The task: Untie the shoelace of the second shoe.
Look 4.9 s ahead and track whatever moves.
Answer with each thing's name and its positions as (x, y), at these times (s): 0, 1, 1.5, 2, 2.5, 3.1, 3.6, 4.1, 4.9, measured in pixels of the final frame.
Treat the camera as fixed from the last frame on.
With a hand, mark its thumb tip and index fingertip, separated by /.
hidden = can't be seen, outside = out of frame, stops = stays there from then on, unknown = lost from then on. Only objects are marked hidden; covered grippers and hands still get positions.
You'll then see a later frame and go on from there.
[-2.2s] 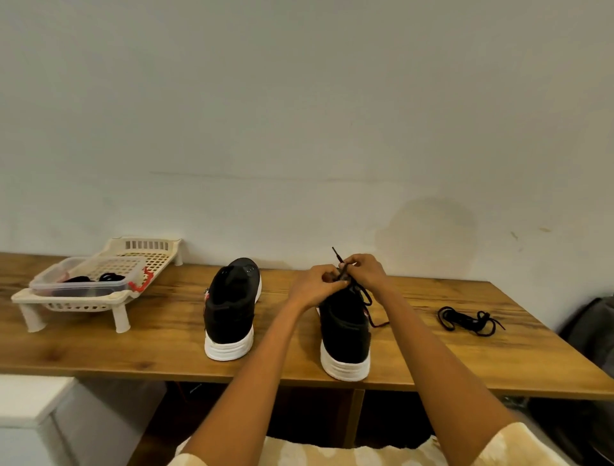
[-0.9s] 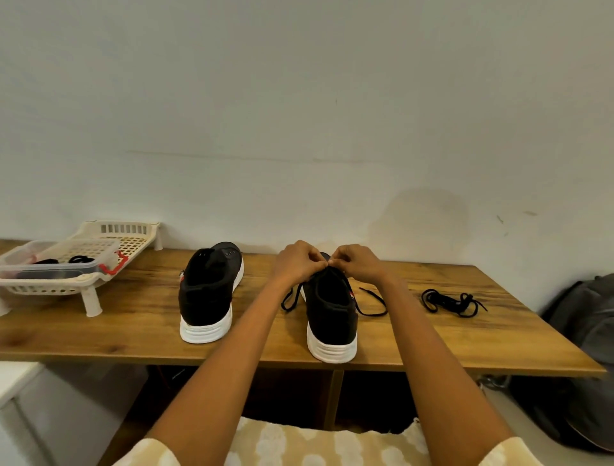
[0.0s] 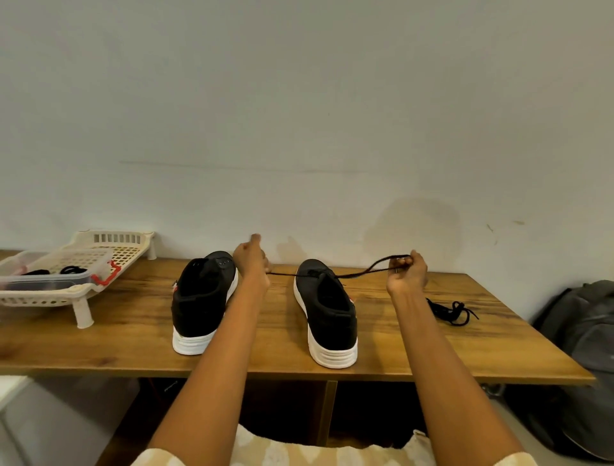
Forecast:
black shoelace: (336, 276) (320, 274) (327, 269) (335, 264) (341, 260) (357, 294) (326, 276) (326, 269) (318, 248)
left hand: (260, 239)/(258, 247) (315, 272)/(317, 273) (311, 272)/(316, 271) (333, 240)/(330, 245) (325, 248)/(328, 243) (320, 271)/(325, 269) (305, 262)/(312, 266) (323, 245)/(323, 247) (318, 238)/(322, 241)
right hand: (406, 253)/(409, 256) (325, 269)/(322, 268) (337, 260)/(336, 262) (337, 254)/(328, 251) (342, 218)/(339, 221) (365, 279)/(375, 292) (324, 273)/(321, 275) (329, 239)/(326, 238) (315, 261)/(320, 262)

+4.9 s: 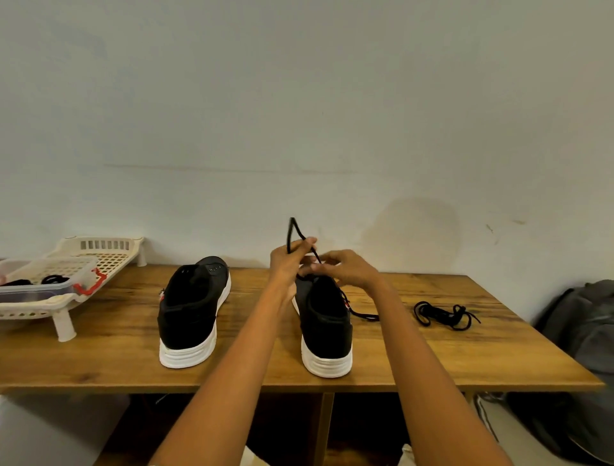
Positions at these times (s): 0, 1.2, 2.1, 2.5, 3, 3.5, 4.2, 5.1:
black shoelace: (313, 252) (321, 274) (307, 279) (308, 264) (309, 258) (295, 233) (311, 276) (300, 285)
left hand: (312, 241)/(316, 244) (311, 263)/(309, 259) (297, 268)/(304, 275) (320, 267)/(322, 273) (301, 235)/(308, 238) (291, 224)/(295, 221) (320, 260)/(318, 278) (303, 240)/(314, 240)
right hand: (310, 266)/(315, 266) (334, 285)/(326, 275) (321, 277)/(316, 277) (311, 255)/(305, 252) (313, 255)/(311, 260) (320, 269)/(316, 262) (328, 259)/(335, 271) (327, 269)/(322, 268)

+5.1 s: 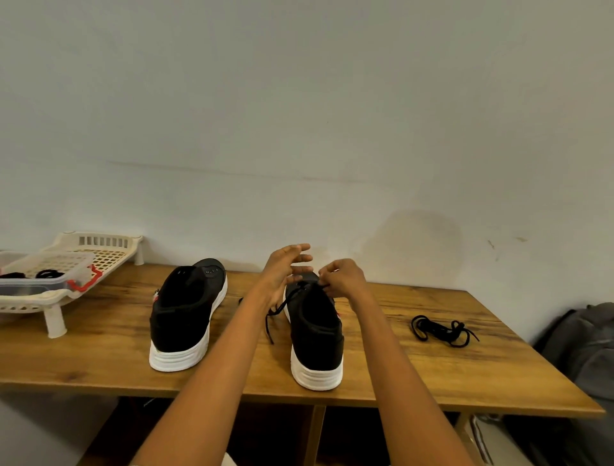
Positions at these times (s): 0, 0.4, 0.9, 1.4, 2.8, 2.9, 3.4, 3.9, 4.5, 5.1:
black shoelace: (296, 292) (313, 277) (311, 265) (320, 258) (308, 286) (304, 285) (317, 281) (312, 274) (316, 276) (318, 265)
left hand: (301, 247)/(313, 248) (318, 280)/(317, 283) (309, 234)/(308, 238) (313, 257)/(319, 266) (285, 291)/(304, 287) (282, 289)/(298, 281) (300, 278)/(309, 280) (312, 249)/(310, 257) (310, 275)/(313, 280) (308, 268)/(313, 274)
right hand: (324, 278)/(319, 276) (320, 262)/(324, 253) (304, 276)/(305, 276) (339, 229)/(336, 232) (317, 283)/(311, 289) (320, 286)/(310, 288) (332, 274)/(330, 280) (313, 267)/(314, 268) (325, 232)/(318, 236) (336, 219)/(332, 220)

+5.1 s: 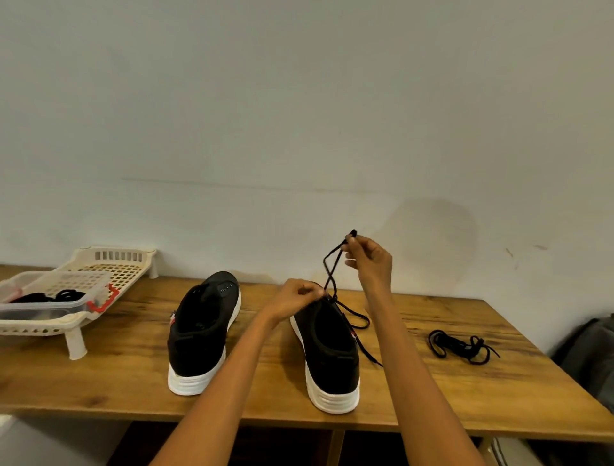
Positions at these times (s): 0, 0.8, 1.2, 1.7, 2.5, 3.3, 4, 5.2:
black shoelace: (334, 284) (347, 307) (329, 300) (319, 294) (329, 291) (304, 281) (327, 302) (320, 287)
left hand: (323, 286)/(328, 291) (314, 299)/(318, 296) (316, 293)/(322, 297) (329, 297)/(328, 298) (327, 273)/(329, 275) (297, 268)/(303, 271) (322, 299)/(323, 296) (324, 289)/(326, 292)
right hand: (352, 237)/(348, 238) (354, 308)/(352, 316) (323, 294)/(319, 297) (315, 277)/(316, 281) (330, 247)/(323, 252) (335, 276)/(328, 278) (334, 300)/(329, 299) (327, 275)/(323, 283)

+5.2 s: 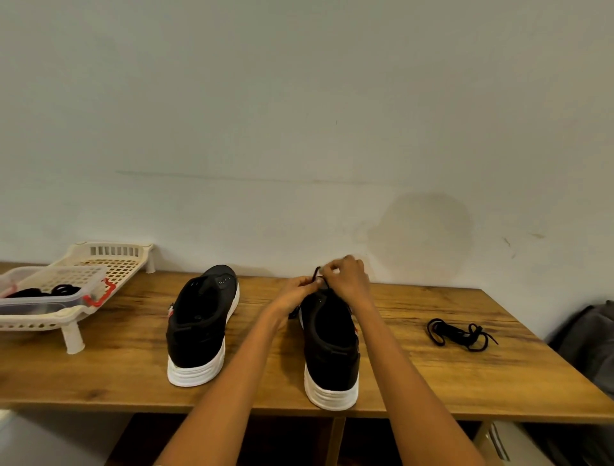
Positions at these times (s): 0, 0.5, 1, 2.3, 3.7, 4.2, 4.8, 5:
black shoelace: (319, 279) (322, 278) (323, 263) (282, 305) (310, 283) (302, 288) (326, 270) (315, 291)
left hand: (322, 280)/(324, 283) (316, 264)/(317, 261) (335, 276)/(337, 278) (280, 282)/(277, 286) (317, 257)/(321, 263) (320, 245)/(321, 245) (318, 278)/(319, 289) (309, 250)/(315, 259)
right hand: (325, 266)/(322, 274) (325, 265)/(320, 267) (317, 230)/(317, 234) (330, 292)/(319, 300) (317, 265)/(316, 273) (310, 281)/(306, 280) (369, 221)/(364, 219) (330, 277)/(326, 274)

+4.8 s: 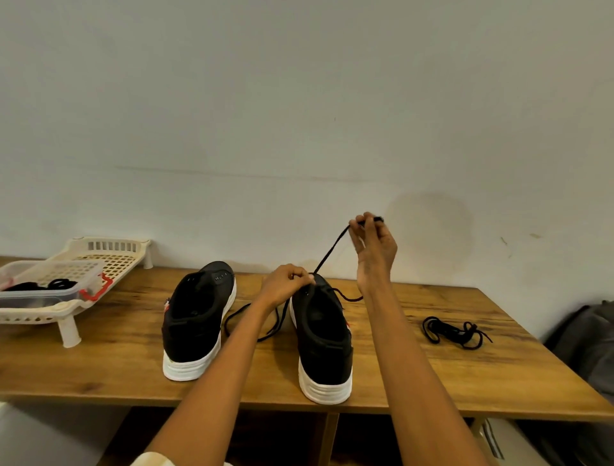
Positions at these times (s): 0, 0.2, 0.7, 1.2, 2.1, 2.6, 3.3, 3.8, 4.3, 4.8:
black shoelace: (321, 266) (311, 288) (313, 288) (340, 300) (318, 287) (315, 274) (314, 264) (320, 266) (317, 268) (316, 271)
left hand: (314, 275)/(315, 285) (306, 247)/(311, 256) (306, 278)/(314, 279) (309, 287)/(304, 290) (315, 277)/(314, 278) (313, 253)/(316, 252) (315, 230)/(318, 231) (321, 245)/(325, 243) (320, 274)/(318, 272) (295, 241)/(309, 242)
right hand: (365, 218)/(360, 216) (326, 274)/(322, 271) (319, 287)/(321, 295) (359, 285)/(359, 295) (322, 282)/(317, 284) (321, 247)/(323, 248) (321, 280)/(325, 285) (333, 252)/(329, 240) (328, 247)/(323, 247) (335, 279)/(328, 268)

